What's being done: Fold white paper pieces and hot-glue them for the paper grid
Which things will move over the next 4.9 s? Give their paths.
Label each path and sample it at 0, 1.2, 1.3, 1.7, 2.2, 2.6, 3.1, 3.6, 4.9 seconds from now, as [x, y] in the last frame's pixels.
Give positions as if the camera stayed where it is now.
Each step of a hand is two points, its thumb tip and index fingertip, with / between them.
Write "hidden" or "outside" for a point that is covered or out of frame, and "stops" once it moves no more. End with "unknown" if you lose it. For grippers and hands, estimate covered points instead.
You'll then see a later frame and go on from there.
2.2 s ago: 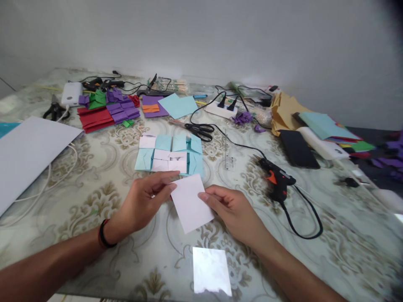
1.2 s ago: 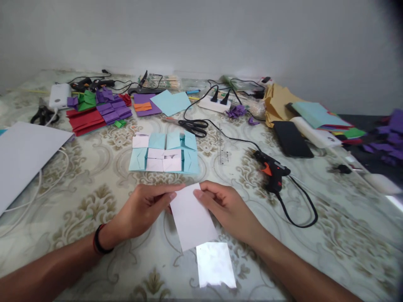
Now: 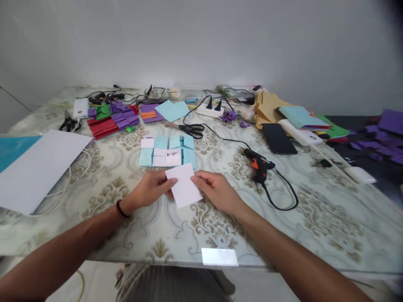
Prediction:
white paper sheet: [184, 185] [185, 199] [182, 204] [172, 184] [182, 203] [178, 203] [179, 199] [183, 207] [183, 189]
left hand: [178, 179]/[177, 188] [183, 191]/[181, 194] [182, 188]/[180, 195] [170, 170]/[169, 180] [180, 187]/[181, 197] [178, 187]/[179, 193] [179, 185]/[179, 189] [175, 198]/[177, 197] [179, 189]/[168, 190]
right hand: [191, 177]/[190, 187] [186, 187]/[187, 192] [183, 190]/[186, 196] [194, 179]/[199, 187] [187, 191]/[188, 192] [191, 193]/[191, 193] [188, 188]/[189, 190] [192, 200]/[191, 200] [182, 197]/[179, 179]

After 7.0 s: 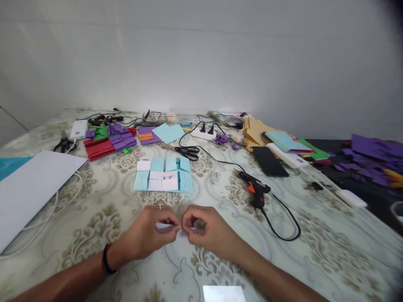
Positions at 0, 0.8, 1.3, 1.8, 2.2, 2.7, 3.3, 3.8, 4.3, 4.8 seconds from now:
white paper sheet: [180, 225] [180, 221] [182, 220] [187, 204] [176, 221] [173, 224] [182, 214] [180, 217] [175, 223] [182, 237]
left hand: [177, 227]/[180, 233] [174, 216]/[176, 222] [167, 214]/[169, 218] [174, 211]/[172, 205] [177, 217]/[179, 203] [174, 210]/[176, 205] [176, 215]/[177, 215] [178, 217]/[179, 219] [179, 219]/[178, 227] [178, 216]/[177, 219]
right hand: [187, 231]/[185, 232] [187, 216]/[186, 222] [195, 214]/[195, 219] [197, 196]/[198, 202] [184, 212]/[185, 214] [191, 223]/[174, 210] [185, 217]/[183, 220] [187, 208]/[188, 210] [186, 209]/[192, 225] [183, 216]/[188, 226]

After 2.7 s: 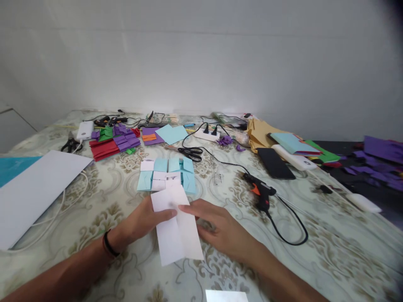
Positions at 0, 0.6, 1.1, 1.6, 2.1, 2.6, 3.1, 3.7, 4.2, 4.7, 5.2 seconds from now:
white paper sheet: [176, 225] [185, 215] [183, 218] [178, 224] [184, 238] [188, 239] [184, 223] [174, 233] [175, 209] [178, 223] [190, 213]
left hand: [177, 211]/[179, 205] [179, 215]/[179, 215] [181, 217]/[182, 219] [182, 219]/[181, 227] [181, 217]/[179, 220] [183, 221]/[182, 231] [178, 213]/[176, 221] [176, 217]/[175, 225] [169, 196]/[166, 201] [175, 205]/[172, 214] [170, 200]/[167, 213]
right hand: [194, 224]/[177, 211] [188, 218]/[186, 221] [190, 209]/[191, 211] [189, 210]/[195, 226] [186, 216]/[190, 227] [185, 221]/[186, 226] [193, 211]/[195, 215] [195, 223]/[194, 222] [189, 211]/[190, 217] [192, 220]/[183, 200] [198, 199]/[201, 210]

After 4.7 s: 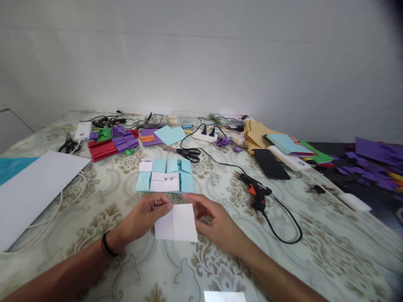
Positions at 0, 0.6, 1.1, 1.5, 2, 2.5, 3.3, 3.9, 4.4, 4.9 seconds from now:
white paper sheet: [176, 222] [188, 213] [184, 211] [178, 219] [180, 215] [181, 221] [178, 202] [167, 220] [170, 211] [173, 208]
left hand: [173, 205]/[171, 214] [169, 200]/[165, 213] [164, 190]/[166, 204] [175, 210]/[177, 209] [173, 206]/[176, 210] [167, 198]/[178, 202] [165, 205]/[172, 189] [169, 210]/[180, 194] [172, 206]/[172, 199] [167, 203]/[169, 193]
right hand: [190, 220]/[181, 200] [196, 199]/[199, 210] [194, 201]/[194, 206] [188, 208]/[191, 213] [193, 203]/[189, 201] [192, 204]/[190, 206] [196, 197]/[194, 197] [182, 220]/[184, 219] [184, 241]/[175, 208] [189, 246]/[178, 214]

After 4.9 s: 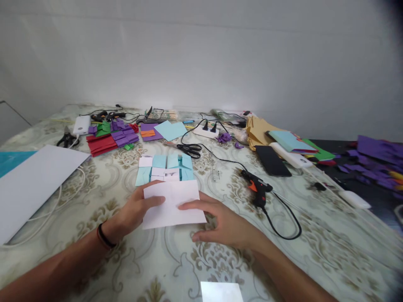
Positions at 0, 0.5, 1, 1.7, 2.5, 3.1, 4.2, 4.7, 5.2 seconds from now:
white paper sheet: [173, 204] [181, 200] [187, 189] [182, 190] [182, 198] [175, 228] [169, 154] [170, 157] [171, 159]
left hand: [167, 199]/[169, 189] [166, 190]/[168, 184] [169, 193]/[174, 189] [175, 210]/[173, 212] [174, 204]/[170, 189] unknown
right hand: [189, 241]/[178, 210] [190, 226]/[183, 205] [198, 205]/[189, 193] [194, 216]/[187, 206] [191, 206]/[198, 213] [185, 231]/[194, 226] [186, 114]/[194, 136] [189, 113]/[194, 133] [197, 100]/[209, 136]

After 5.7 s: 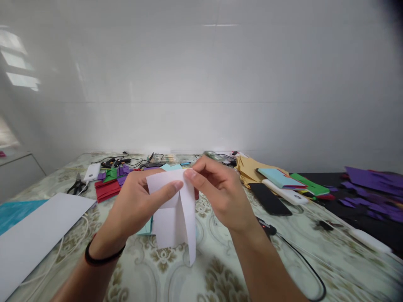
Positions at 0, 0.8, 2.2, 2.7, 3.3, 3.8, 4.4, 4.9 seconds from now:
white paper sheet: [173, 211] [161, 190] [152, 173] [150, 171] [158, 180] [163, 180] [163, 175] [163, 175]
left hand: [181, 182]/[176, 190] [170, 170]/[164, 179] [165, 166]/[160, 165] [162, 166]/[156, 167] [170, 170]/[164, 173] [169, 169]/[167, 176] [170, 170]/[169, 184] [163, 166]/[163, 170]
right hand: [184, 168]/[193, 185] [173, 188]/[181, 195] [172, 195]/[182, 206] [167, 199]/[178, 202] [169, 183]/[177, 191] [176, 177]/[182, 180] [168, 183]/[173, 183] [173, 175]/[178, 179]

